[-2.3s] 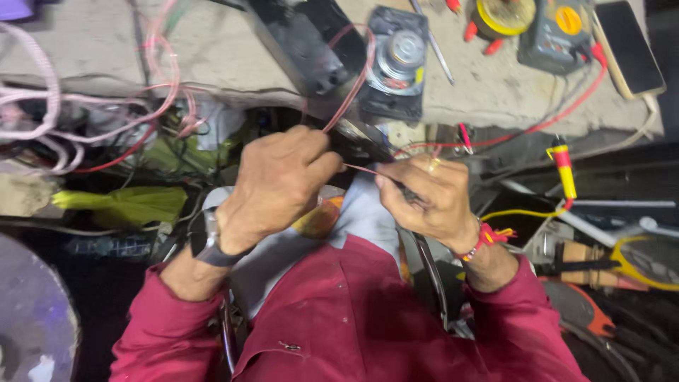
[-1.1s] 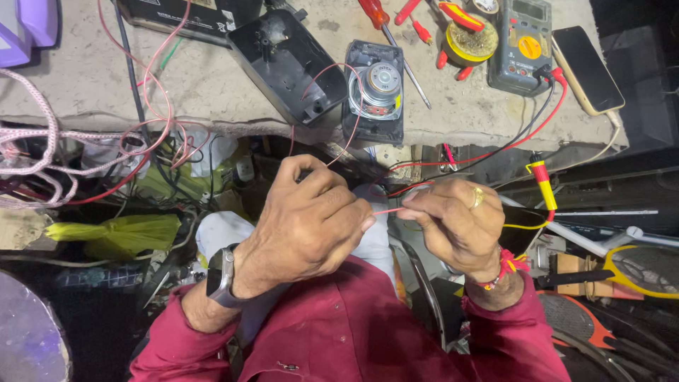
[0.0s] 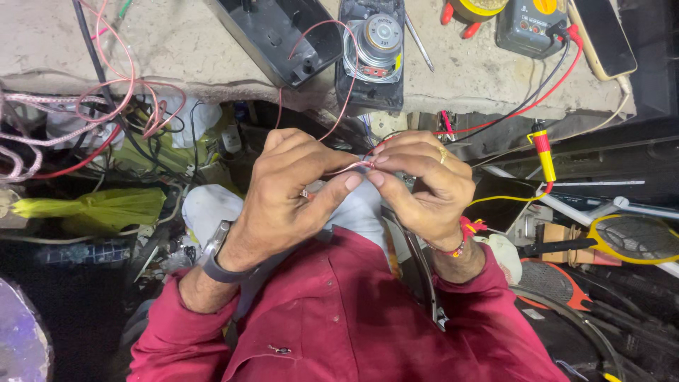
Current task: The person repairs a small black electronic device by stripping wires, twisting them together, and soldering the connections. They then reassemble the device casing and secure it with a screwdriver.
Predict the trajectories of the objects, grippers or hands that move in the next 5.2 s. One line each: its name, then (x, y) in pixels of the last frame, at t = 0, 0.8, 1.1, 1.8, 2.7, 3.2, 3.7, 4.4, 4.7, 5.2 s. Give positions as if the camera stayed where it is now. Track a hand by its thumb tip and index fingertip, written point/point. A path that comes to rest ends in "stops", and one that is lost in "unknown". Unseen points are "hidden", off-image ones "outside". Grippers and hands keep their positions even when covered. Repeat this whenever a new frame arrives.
left hand: (355, 179)/(352, 165) (347, 175)/(346, 163) (353, 176)/(347, 169) (341, 172)/(341, 169) (338, 175)/(348, 169) (342, 171)/(350, 161) (340, 170)/(350, 161) (349, 171)/(336, 164) (351, 178)/(338, 168) (336, 162)/(338, 149)
right hand: (370, 169)/(384, 160) (361, 168)/(362, 159) (372, 163)/(377, 155) (367, 168)/(361, 161) (359, 171)/(357, 164) (365, 167)/(366, 164) (364, 163)/(378, 132) (366, 164)/(406, 157) (373, 160)/(408, 157) (360, 170)/(394, 158)

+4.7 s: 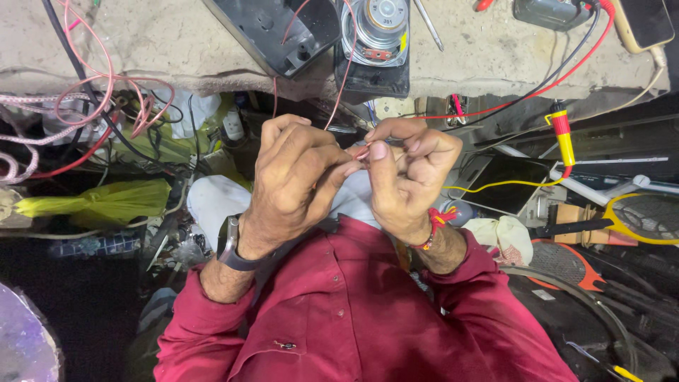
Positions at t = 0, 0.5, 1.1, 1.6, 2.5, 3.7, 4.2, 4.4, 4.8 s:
thin pink wire: (360, 155) (352, 150) (353, 140) (371, 137) (376, 128) (300, 43) (307, 30) (315, 55) (286, 56)
black plastic speaker casing: (278, 29) (278, 29) (278, 29) (278, 29) (278, 29) (261, 39) (246, 22) (254, 22) (244, 27)
left hand: (356, 165)/(344, 155) (341, 150)/(343, 136) (342, 152)/(344, 152) (360, 153)/(354, 148) (355, 146)/(346, 144) (270, 127)/(271, 113) (249, 164)/(252, 159) (243, 171)/(243, 167) (278, 116)/(244, 95)
right hand: (378, 147)/(414, 143) (365, 157)/(400, 144) (371, 137)/(368, 133) (409, 115)/(403, 112) (441, 99)/(432, 97) (299, 140)/(324, 34) (301, 101)/(312, 80) (301, 103)/(315, 81) (296, 117)/(311, 78)

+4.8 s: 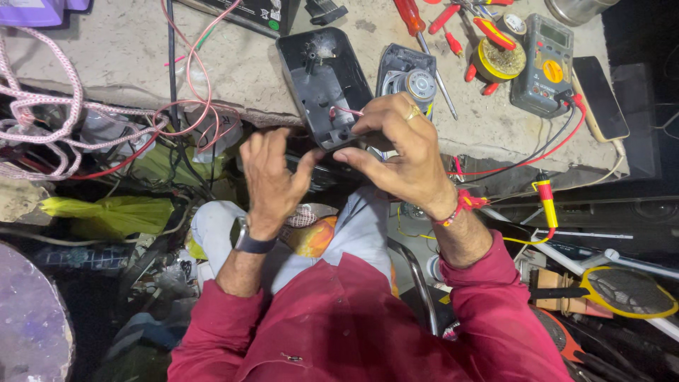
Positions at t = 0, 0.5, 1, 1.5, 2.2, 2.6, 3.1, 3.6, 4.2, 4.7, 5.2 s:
thin pink wire: (346, 110) (335, 131) (368, 114) (364, 111) (375, 114) (363, 111) (341, 14) (340, 33) (282, 126) (271, 136) (299, 130)
black plastic speaker casing: (324, 87) (325, 85) (329, 82) (328, 81) (333, 84) (344, 43) (329, 71) stops
red and yellow wire stripper: (485, 15) (485, 15) (485, 15) (485, 15) (485, 15) (485, 15) outside outside (372, 285) (373, 224) (365, 209)
left hand: (316, 155)/(291, 134) (324, 141)/(320, 141) (320, 138)/(323, 135) (315, 139)/(320, 128) (336, 153)/(329, 115) (328, 106)/(330, 68) (344, 34)/(343, 32) outside (322, 170)/(328, 152) (340, 176)/(338, 162) (335, 181)/(343, 165)
right hand: (344, 158)/(363, 129) (361, 139)/(372, 116) (413, 115)/(429, 120) (409, 118)/(412, 110) (404, 121)/(411, 121) (383, 125)/(401, 123) (453, 11)/outside outside (389, 293)/(366, 260) (360, 264)/(355, 198) (356, 246)/(357, 185)

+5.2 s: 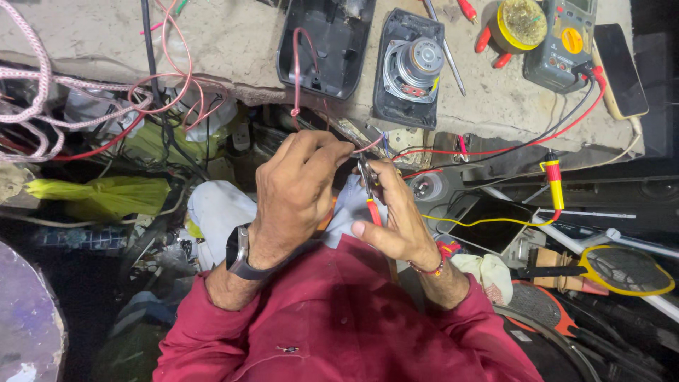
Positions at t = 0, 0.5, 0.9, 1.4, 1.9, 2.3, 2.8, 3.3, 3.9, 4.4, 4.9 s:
thin pink wire: (297, 106) (302, 108) (304, 110) (304, 113) (289, 118) (297, 116) (358, 125) (362, 120) (365, 126) (372, 136) (377, 135)
red and yellow wire stripper: (368, 191) (366, 194) (363, 196) (362, 197) (359, 197) (362, 198) (376, 204) (411, 199) (386, 209) (383, 209) (396, 209)
left hand: (336, 162)/(345, 145) (344, 160)/(344, 150) (344, 162)/(343, 154) (344, 163)/(342, 155) (340, 161)/(341, 156) (338, 168)/(342, 161) (355, 181)/(356, 171) (363, 180)/(364, 167) (365, 179)/(365, 173) (365, 181)/(366, 175) (368, 191)/(373, 177)
right hand: (359, 230)/(361, 165) (358, 233)/(358, 180) (352, 226)/(360, 189) (351, 221)/(359, 188) (349, 236)/(350, 184) (361, 237)/(348, 192) (366, 245)/(367, 203) (402, 245)/(391, 188) (387, 250)/(368, 202) (378, 238)/(381, 211) (389, 237)/(391, 211)

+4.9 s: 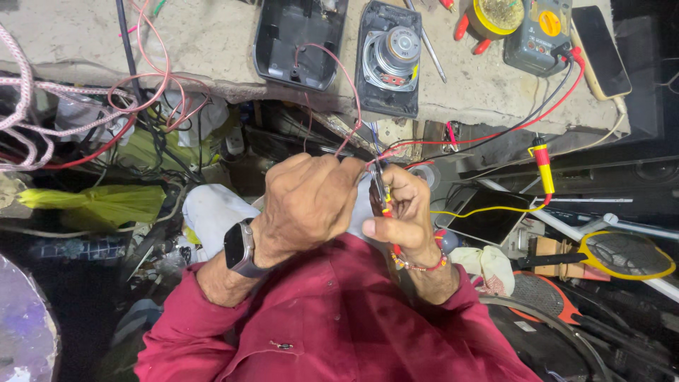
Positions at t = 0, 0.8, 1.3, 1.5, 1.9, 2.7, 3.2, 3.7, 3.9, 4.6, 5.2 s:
thin pink wire: (358, 123) (307, 121) (315, 125) (317, 126) (313, 125) (305, 126) (308, 128) (313, 127) (309, 129) (306, 135) (305, 134)
red and yellow wire stripper: (382, 197) (393, 174) (389, 152) (386, 151) (388, 154) (486, 42) (472, 56) stops
left hand: (352, 179)/(356, 165) (328, 160)/(327, 155) (333, 167)/(330, 163) (333, 169)/(332, 161) (332, 171)/(331, 157) (330, 172)/(330, 158) (330, 170)/(331, 155) (336, 174)/(334, 154) (337, 176)/(337, 160) (334, 177)/(331, 177) (333, 175)/(329, 176)
right hand: (378, 226)/(379, 201) (378, 184)/(383, 148) (361, 153)/(382, 138) (357, 153)/(380, 140) (361, 157)/(379, 142) (500, 34)/(524, 34) (375, 158)/(382, 147) (361, 163)/(367, 163) (361, 168)/(365, 167) (358, 179)/(360, 176) (361, 182)/(367, 152)

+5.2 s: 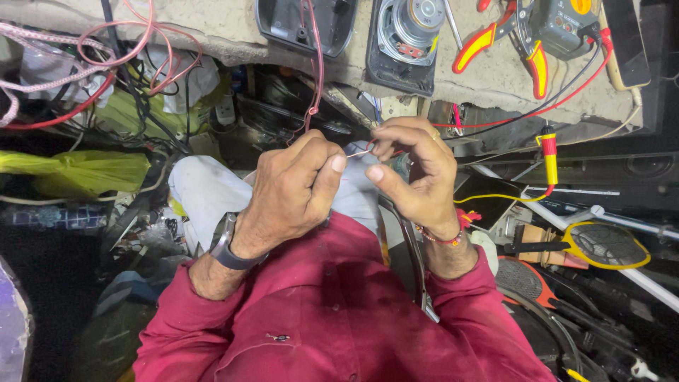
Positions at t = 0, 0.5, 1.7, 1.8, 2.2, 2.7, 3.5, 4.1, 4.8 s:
thin pink wire: (313, 110) (312, 110) (312, 115) (312, 116) (314, 116) (328, 113) (325, 117) (312, 113) (311, 123)
right hand: (369, 166)/(379, 134) (364, 166)/(368, 136) (374, 160)/(369, 133) (371, 159)/(372, 128) (392, 148)/(372, 143) (367, 158)/(361, 168) (353, 165)/(359, 159) (367, 164)/(364, 135) (360, 156)/(361, 153)

